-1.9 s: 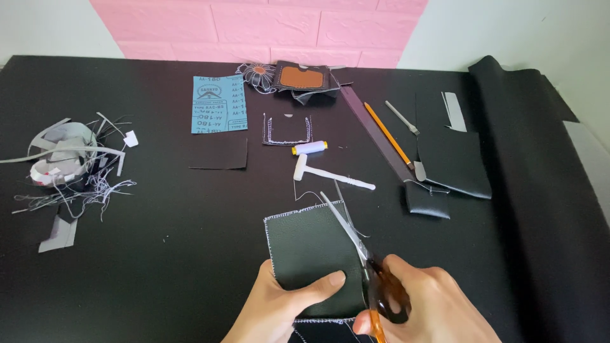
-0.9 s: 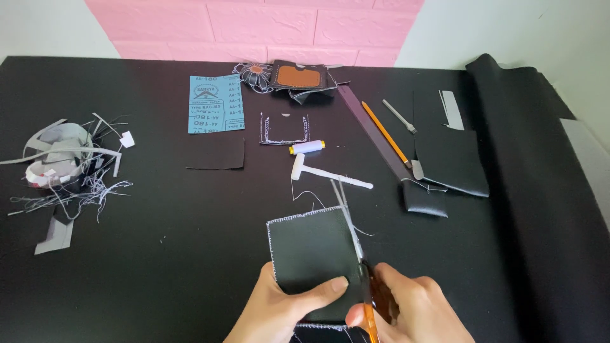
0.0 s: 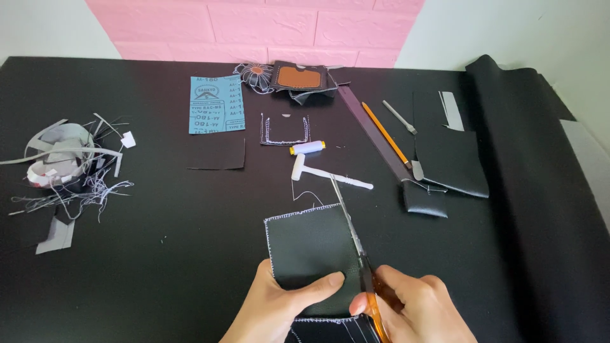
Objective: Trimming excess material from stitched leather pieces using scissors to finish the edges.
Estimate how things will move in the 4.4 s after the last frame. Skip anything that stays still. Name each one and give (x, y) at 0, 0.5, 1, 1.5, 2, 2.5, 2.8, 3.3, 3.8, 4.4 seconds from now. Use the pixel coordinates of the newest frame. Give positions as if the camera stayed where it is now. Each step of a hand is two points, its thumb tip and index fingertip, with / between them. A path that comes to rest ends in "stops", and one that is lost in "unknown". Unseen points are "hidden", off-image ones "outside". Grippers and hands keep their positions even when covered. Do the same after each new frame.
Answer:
black leather wallet with white stitching: (318, 292) (320, 292) (320, 292) (321, 292) (301, 263) (283, 236) (292, 242) (252, 226) (267, 219) (268, 225)
orange-handled scissors: (362, 256) (361, 257) (358, 254) (359, 254) (399, 235) (410, 233) (405, 225) (412, 226) stops
left hand: (340, 274)/(337, 252) (343, 276)/(340, 257) (341, 274)/(336, 253) (343, 279)/(340, 259) (333, 263)/(319, 217) (270, 223)/(293, 201) (301, 255)/(283, 215) (255, 221)/(238, 185) (271, 226)/(271, 203) (274, 234)/(280, 222)
right hand: (354, 296)/(384, 309) (359, 294)/(386, 309) (364, 287)/(383, 307) (357, 284)/(378, 310) (382, 273)/(394, 271) (412, 267)/(427, 233) (421, 257)/(429, 221) (374, 241)/(363, 217) (348, 221)/(341, 215) (353, 223)/(346, 213)

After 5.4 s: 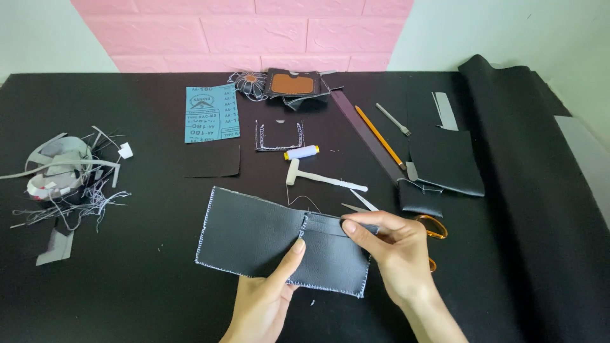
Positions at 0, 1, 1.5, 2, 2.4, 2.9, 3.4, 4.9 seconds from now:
black leather wallet with white stitching: (288, 243) (268, 231) (269, 229) (272, 223) (271, 226) (273, 225) (278, 228) (269, 284)
left hand: (286, 232)/(277, 210) (281, 229)/(283, 207) (281, 230)/(287, 209) (282, 241)/(278, 218) (278, 244)/(270, 225) (277, 242)/(265, 212) (280, 245)/(272, 224) (288, 326)/(274, 274)
right hand: (351, 221)/(347, 208) (338, 231)/(328, 209) (342, 243)/(329, 219) (340, 252)/(327, 222) (337, 261)/(324, 228) (340, 259)/(325, 228) (361, 220)/(349, 207) (335, 293)/(338, 259)

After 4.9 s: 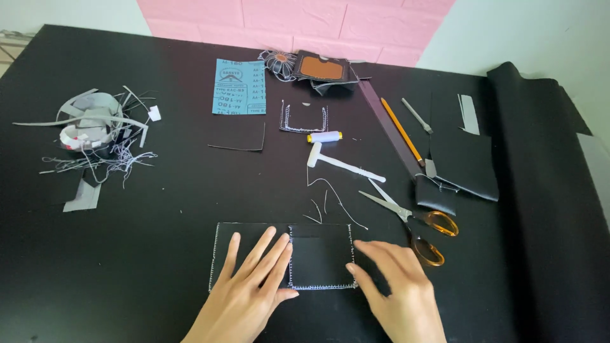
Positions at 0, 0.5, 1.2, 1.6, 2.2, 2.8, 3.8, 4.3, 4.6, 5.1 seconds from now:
black leather wallet with white stitching: (285, 257) (284, 256) (285, 255) (283, 258) (278, 262) (281, 261) (291, 291) (293, 274) (289, 288) (323, 249)
left hand: (298, 299)/(290, 249) (294, 279)/(291, 246) (288, 276)/(294, 242) (285, 276)/(284, 216) (281, 286)/(274, 245) (297, 279)/(283, 280) (309, 311)/(289, 318) (288, 277)/(293, 279) (289, 265)/(293, 273) (302, 238)/(314, 237)
right hand: (348, 273)/(355, 242) (308, 303)/(303, 285) (315, 303)/(303, 285) (386, 252)/(386, 236) (368, 274)/(364, 258) (368, 279)/(374, 246) (365, 289)/(351, 283) (360, 283)/(367, 284) (362, 280)/(356, 280) (356, 265)/(345, 252)

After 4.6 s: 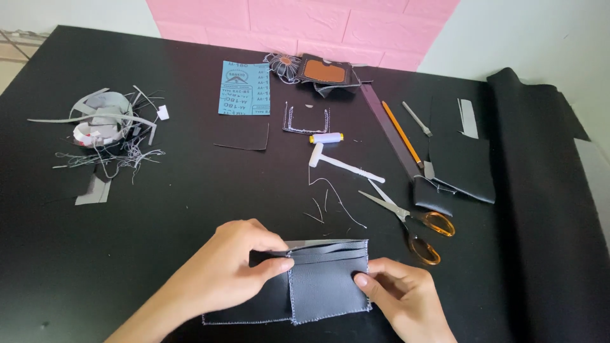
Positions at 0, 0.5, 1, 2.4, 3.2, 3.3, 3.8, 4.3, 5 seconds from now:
black leather wallet with white stitching: (288, 284) (320, 247) (323, 213) (325, 226) (327, 222) (328, 222) (332, 221) (327, 213) (328, 224)
left hand: (287, 261)/(292, 270) (301, 235)/(312, 234) (314, 204)/(305, 210) (316, 210)/(323, 193) (304, 213)/(315, 188) (305, 213)/(319, 190) (303, 214)/(313, 186) (296, 206)/(300, 176) (297, 209)/(303, 187)
right hand: (358, 278)/(353, 278) (353, 263)/(343, 251) (350, 214)/(344, 203) (350, 218)/(368, 175) (364, 210)/(372, 174) (368, 209)/(373, 174) (374, 207)/(374, 179) (367, 213)/(370, 176) (362, 216)/(375, 202)

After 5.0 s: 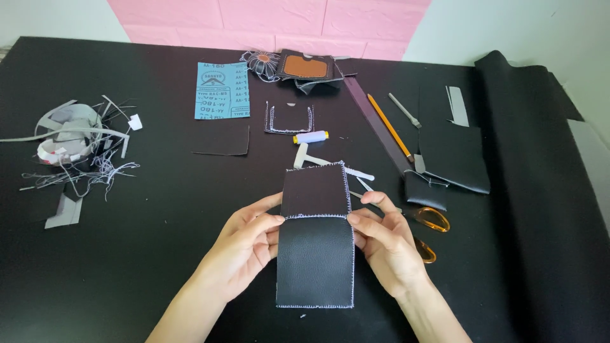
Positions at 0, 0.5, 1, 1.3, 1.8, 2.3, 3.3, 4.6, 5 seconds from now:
black leather wallet with white stitching: (316, 230) (315, 221) (324, 239) (313, 272) (320, 277) (315, 230) (244, 169) (222, 304) (222, 304)
left hand: (282, 217)/(288, 192) (282, 218)/(289, 177) (299, 222)/(317, 210) (294, 213)/(302, 207) (297, 227)/(304, 224) (266, 197)/(274, 193) (249, 202)/(237, 155) (204, 318)/(175, 342) (335, 252)/(303, 209)
right hand: (352, 219)/(365, 203) (354, 218)/(352, 181) (358, 209)/(354, 234) (331, 233)/(324, 245) (326, 251)/(322, 245) (365, 226)/(364, 218) (341, 323)/(330, 291) (356, 251)/(352, 219) (374, 239)/(374, 220)

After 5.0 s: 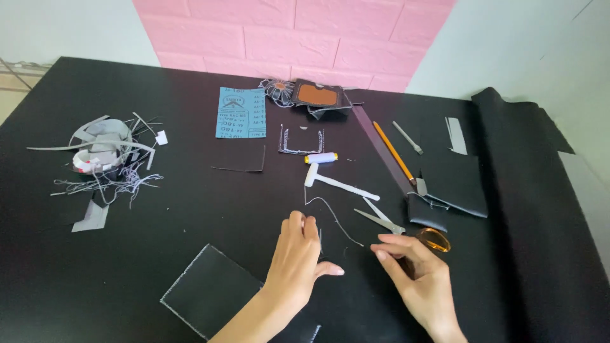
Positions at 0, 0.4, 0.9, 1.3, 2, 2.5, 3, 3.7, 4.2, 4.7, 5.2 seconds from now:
small black leather rectangle with grey backing: (239, 156) (239, 156) (239, 156) (239, 156) (239, 156) (239, 156) (239, 156) (239, 156) (239, 156) (240, 171) (236, 153)
thin leather trimmings: (320, 240) (304, 233) (283, 224) (266, 217) (260, 229) hidden hidden hidden hidden hidden hidden
left hand: (342, 270)/(313, 227) (343, 262)/(328, 233) (336, 268)/(344, 262) (260, 212)/(266, 207) (265, 239)/(262, 233) (179, 194)/(195, 186) (163, 150)/(160, 135) (184, 163)/(208, 141) (232, 177)/(231, 147) (230, 191)/(227, 168) (219, 173)/(225, 165)
right hand: (379, 257)/(380, 239) (382, 262)/(382, 242) (387, 269)/(386, 250) (393, 262)/(392, 246) (393, 260)/(393, 249) (396, 258)/(395, 247) (395, 258)/(394, 245) (395, 257)/(395, 243) (399, 256)/(397, 246) (311, 308)/(298, 317) (281, 335)/(289, 329)

